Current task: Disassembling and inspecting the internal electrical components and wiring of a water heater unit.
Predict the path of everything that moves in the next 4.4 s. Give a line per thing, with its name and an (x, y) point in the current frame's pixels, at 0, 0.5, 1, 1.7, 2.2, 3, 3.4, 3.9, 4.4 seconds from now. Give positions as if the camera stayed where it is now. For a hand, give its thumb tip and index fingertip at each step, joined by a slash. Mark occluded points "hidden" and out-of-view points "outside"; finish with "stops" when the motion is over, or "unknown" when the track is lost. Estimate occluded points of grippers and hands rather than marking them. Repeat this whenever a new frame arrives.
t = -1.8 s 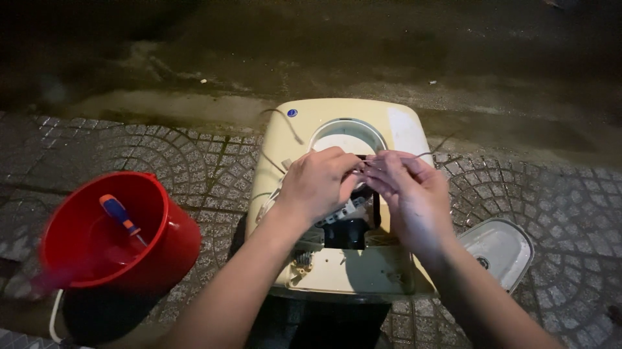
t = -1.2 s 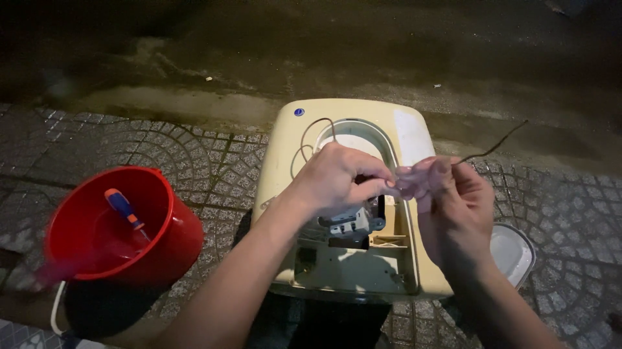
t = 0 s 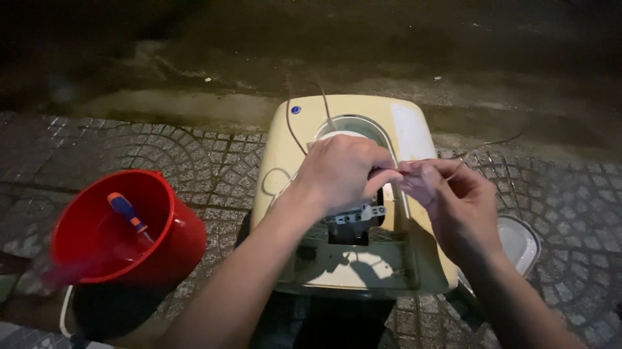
gray metal thermostat with attached wires: (354, 206) (360, 213) (363, 219) (404, 121) (357, 143) (368, 155) (366, 149) (376, 154) (376, 157)
left hand: (390, 173)/(388, 172) (396, 170)/(387, 180) (390, 176)/(377, 185) (375, 102)/(337, 54) (351, 144)/(323, 102) (372, 163)/(367, 119) (369, 154)/(361, 108) (371, 162)/(368, 120) (366, 158)/(359, 120)
right hand: (428, 175)/(422, 171) (435, 164)/(415, 168) (421, 165)/(405, 160) (426, 117)/(404, 104) (394, 112)/(376, 126) (396, 119)/(393, 123) (424, 105)/(414, 113) (477, 104)/(447, 114) (493, 103)/(459, 109)

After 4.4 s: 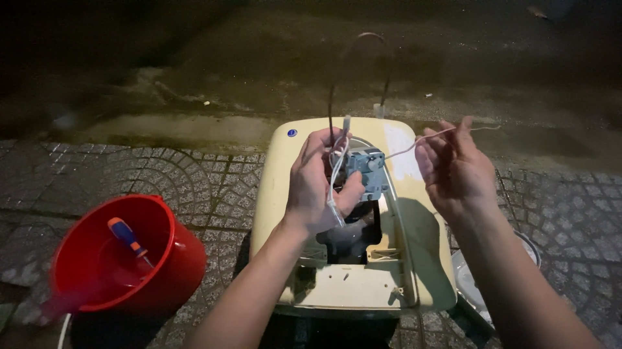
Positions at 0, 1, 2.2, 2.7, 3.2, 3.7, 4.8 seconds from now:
gray metal thermostat with attached wires: (365, 174) (366, 182) (369, 192) (367, 181) (384, 198) (373, 210) (366, 217)
left hand: (354, 177)/(345, 141) (351, 177)/(344, 140) (351, 185)/(355, 140) (352, 179)/(346, 143) (354, 176)/(333, 122) (341, 166)/(340, 172) (316, 131)/(306, 120)
right hand: (474, 120)/(443, 126) (498, 125)/(469, 137) (540, 127)/(518, 141) (474, 132)/(512, 105) (378, 223)/(371, 171) (374, 230)/(363, 185) (371, 250)/(366, 189)

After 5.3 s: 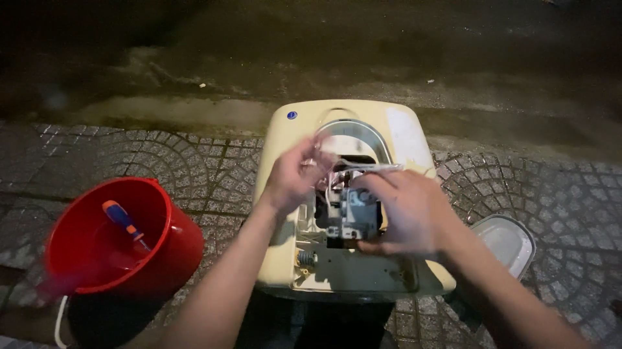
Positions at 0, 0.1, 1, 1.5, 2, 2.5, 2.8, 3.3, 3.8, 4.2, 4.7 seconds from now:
gray metal thermostat with attached wires: (359, 211) (359, 218) (345, 225) stops
left hand: (333, 156)/(327, 138) (333, 172)/(330, 148) (323, 172)/(325, 157) (332, 176)/(329, 164) (329, 175)/(326, 161) (333, 175)/(323, 149) (323, 162)/(319, 132) (345, 195)/(342, 192) (343, 181)/(338, 182) (355, 215)/(349, 187) (348, 220)/(352, 201)
right hand: (363, 245)/(357, 185) (378, 253)/(357, 191) (373, 265)/(349, 208) (362, 252)/(348, 203) (380, 225)/(353, 190) (357, 241)/(343, 215) (355, 243)/(345, 220) (368, 248)/(370, 199) (368, 242)/(368, 210) (365, 240)/(369, 206) (361, 242)/(370, 218)

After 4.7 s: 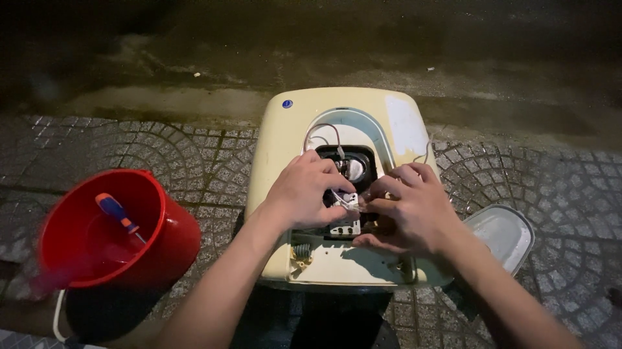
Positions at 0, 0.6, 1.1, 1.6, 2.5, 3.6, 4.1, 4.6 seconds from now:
left hand: (345, 211)/(348, 192) (342, 210)/(346, 190) (343, 209)/(344, 190) (345, 210)/(348, 190) (352, 227)/(352, 190) (333, 204)/(349, 193) (319, 165)/(331, 155) (324, 168)/(329, 156)
right hand: (358, 233)/(367, 209) (419, 172)/(437, 162) (397, 193)/(379, 155) (383, 199)/(367, 179) (380, 193)/(369, 190) (357, 221)/(360, 216) (353, 228)/(352, 226) (341, 233)/(341, 216)

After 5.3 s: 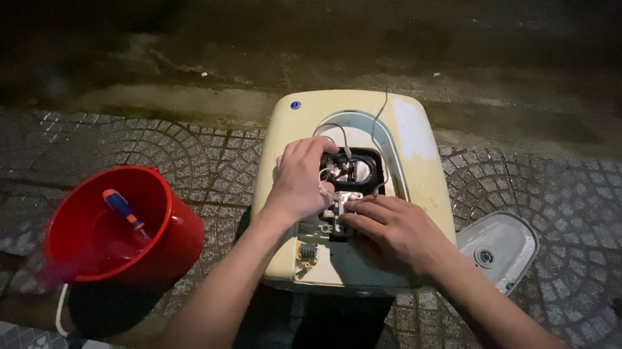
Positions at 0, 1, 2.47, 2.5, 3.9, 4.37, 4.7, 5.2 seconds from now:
gray metal thermostat with attached wires: (347, 212) (358, 220) stops
oval heating element flange with black gasket: (351, 171) (354, 172) (361, 166) (361, 166) (384, 150) (388, 149) (386, 149) (367, 153)
left hand: (328, 186)/(338, 151) (338, 174)/(331, 169) (346, 157)/(341, 151) (345, 156)/(341, 150) (326, 197)/(337, 141) (371, 127)/(377, 112) (361, 128)/(358, 128) (350, 115)/(335, 115)
right hand: (353, 235)/(342, 219) (362, 197)/(353, 156) (366, 168)/(365, 135) (367, 164)/(367, 133) (398, 147)/(399, 125) (408, 148)/(409, 126) (391, 147)/(393, 124) (373, 151)/(377, 127)

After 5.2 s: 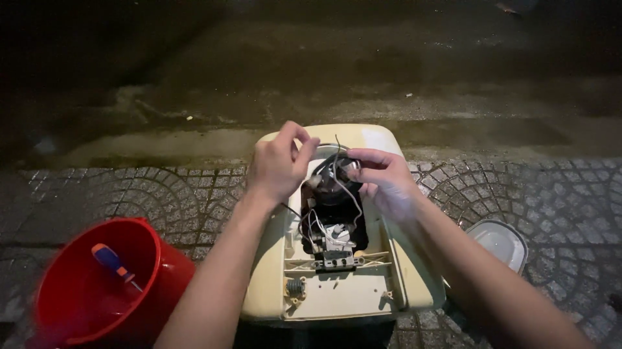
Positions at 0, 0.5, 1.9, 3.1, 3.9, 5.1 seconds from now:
oval heating element flange with black gasket: (337, 176) (340, 172) (338, 173) (340, 177) (345, 187) (352, 184)
left hand: (318, 144)/(305, 145) (318, 153)/(301, 160) (318, 173)/(321, 176) (319, 192)/(323, 172) (317, 188)/(329, 174) (329, 183)/(333, 180)
right hand: (344, 173)/(347, 151) (349, 171)/(353, 146) (349, 174)/(355, 140) (359, 157)/(363, 137) (358, 168)/(345, 150) (359, 161)/(361, 140)

